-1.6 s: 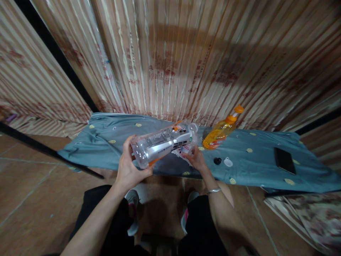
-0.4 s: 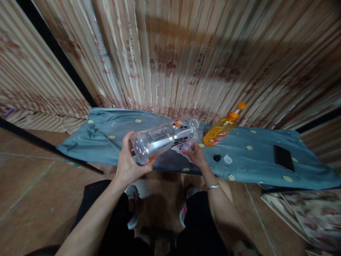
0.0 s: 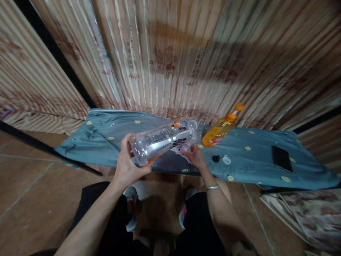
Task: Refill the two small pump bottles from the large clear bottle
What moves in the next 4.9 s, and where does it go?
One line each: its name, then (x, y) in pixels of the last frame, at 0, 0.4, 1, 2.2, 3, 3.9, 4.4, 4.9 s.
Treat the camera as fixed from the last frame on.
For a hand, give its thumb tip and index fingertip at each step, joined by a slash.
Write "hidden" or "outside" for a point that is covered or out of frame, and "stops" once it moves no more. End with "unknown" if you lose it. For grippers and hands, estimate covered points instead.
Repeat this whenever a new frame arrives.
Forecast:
left hand: (150, 159)/(135, 134) (150, 158)/(135, 133) (151, 159)/(134, 131) (152, 160)/(135, 134) (152, 161)/(134, 135) (153, 164)/(137, 140) (153, 164)/(137, 140) (155, 166)/(136, 136)

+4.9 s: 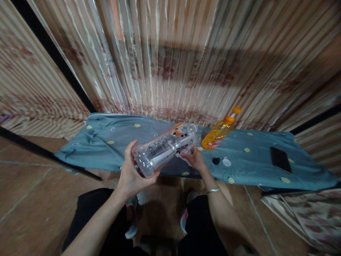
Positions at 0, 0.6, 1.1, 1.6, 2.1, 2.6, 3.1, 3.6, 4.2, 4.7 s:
large clear bottle with orange and black label: (164, 149) (164, 149) (164, 149) (163, 148) (162, 148) (161, 147) (160, 145) (158, 145) stops

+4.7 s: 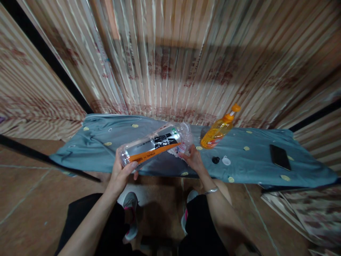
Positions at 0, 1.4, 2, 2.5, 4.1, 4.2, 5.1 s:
left hand: (137, 161)/(131, 145) (148, 168)/(129, 144) (146, 167)/(127, 146) (146, 167)/(128, 146) (146, 166)/(129, 145) (147, 166)/(129, 145) (144, 166)/(127, 144)

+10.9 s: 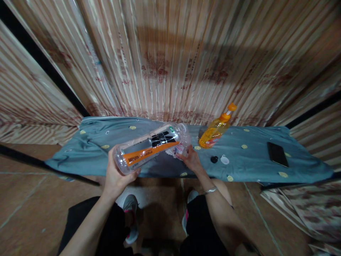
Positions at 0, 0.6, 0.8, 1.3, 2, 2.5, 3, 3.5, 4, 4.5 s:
left hand: (140, 167)/(120, 147) (140, 167)/(120, 147) (139, 167)/(119, 146) (138, 166)/(118, 143) (138, 166)/(118, 139) (140, 166)/(113, 137) (139, 165)/(114, 141) stops

